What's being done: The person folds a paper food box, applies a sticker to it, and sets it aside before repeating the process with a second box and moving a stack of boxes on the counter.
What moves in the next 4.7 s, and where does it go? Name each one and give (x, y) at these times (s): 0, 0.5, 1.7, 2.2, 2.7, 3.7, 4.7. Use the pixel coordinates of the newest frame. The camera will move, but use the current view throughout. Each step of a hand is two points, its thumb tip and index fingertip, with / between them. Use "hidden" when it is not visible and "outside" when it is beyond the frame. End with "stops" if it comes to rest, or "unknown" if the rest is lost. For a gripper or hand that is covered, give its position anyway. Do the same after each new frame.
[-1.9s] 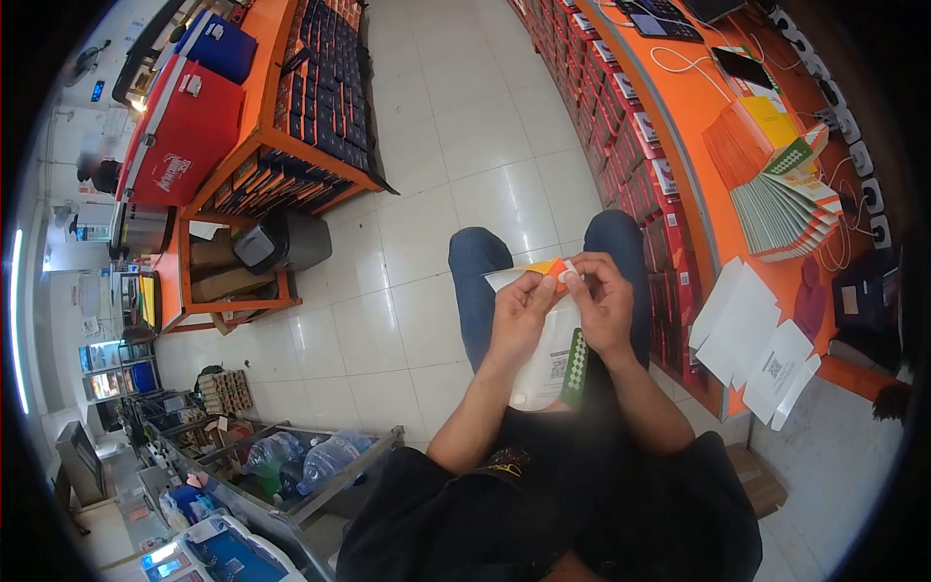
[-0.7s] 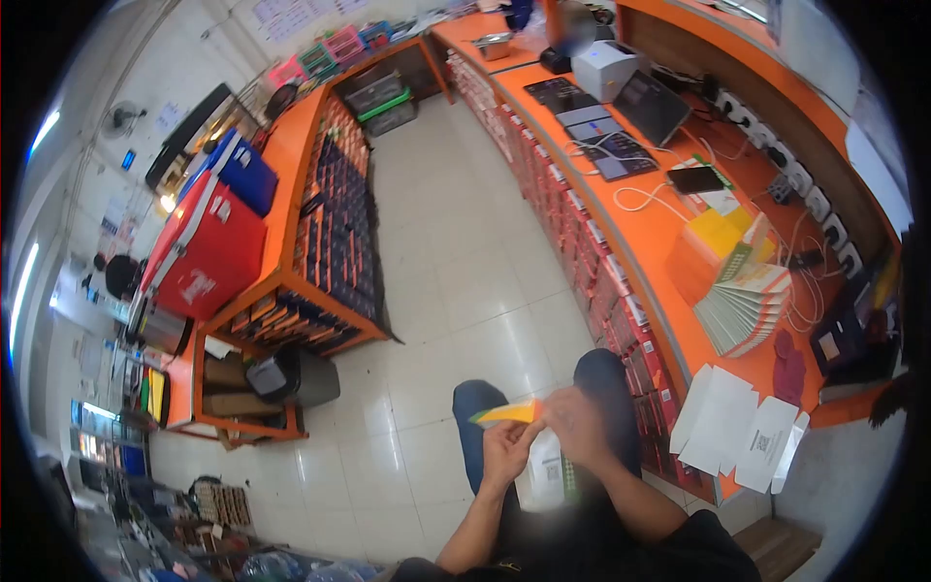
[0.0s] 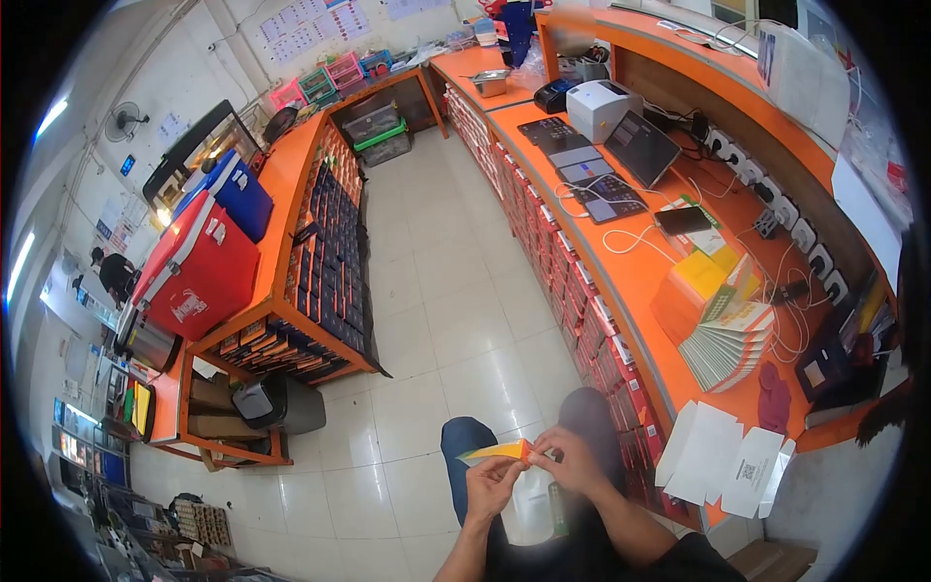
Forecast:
white, orange and green paper food box: (527, 489) (513, 496) (505, 479) (496, 479) (492, 472) (490, 471) (479, 476)
left hand: (523, 464)/(521, 457) (529, 465)/(525, 451) (533, 517)/(535, 509) (533, 498)/(537, 498) (537, 493)/(540, 490) (539, 494)/(537, 483) (513, 469)/(512, 463)
right hand: (531, 460)/(534, 455) (538, 458)/(535, 456) (551, 492)/(550, 486) (552, 482)/(551, 485) (547, 480)/(549, 480) (539, 487)/(545, 484) (531, 465)/(532, 460)

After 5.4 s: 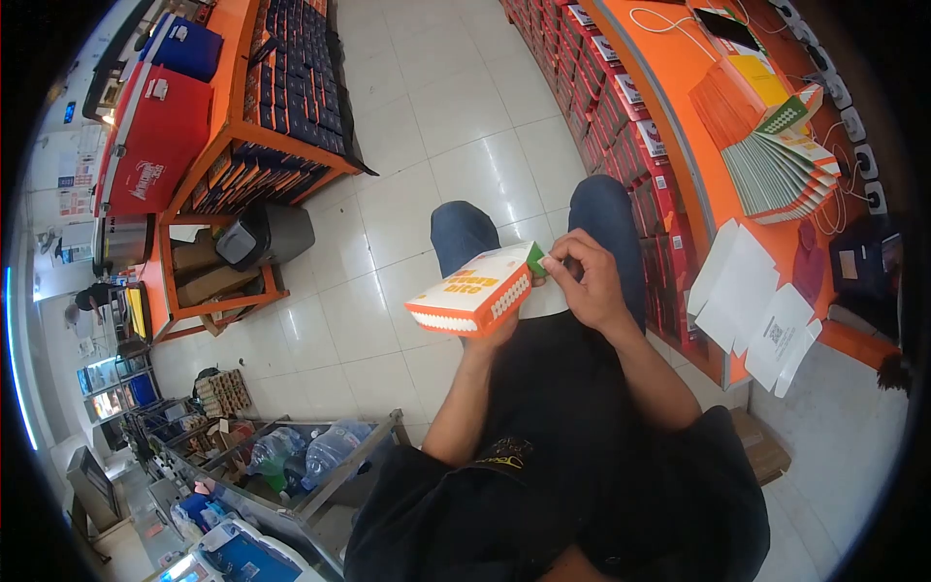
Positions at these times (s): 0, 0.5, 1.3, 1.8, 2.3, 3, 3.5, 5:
white, orange and green paper food box: (486, 288) (489, 294) (548, 300) (559, 324) (542, 293) (619, 241) (749, 129) (785, 137)
left hand: (531, 286)/(525, 261) (498, 292)/(502, 266) (531, 272)/(516, 228) (527, 255)/(543, 245) (502, 220)/(517, 215) (530, 256)/(561, 245) (715, 105)/(717, 101) (743, 182)/(795, 157)
right hand: (549, 262)/(550, 261) (555, 271)/(552, 268) (588, 322)/(585, 291) (582, 252)/(566, 268) (557, 275)/(562, 275) (643, 246)/(631, 255) (813, 138)/(807, 129) (808, 315)/(831, 309)

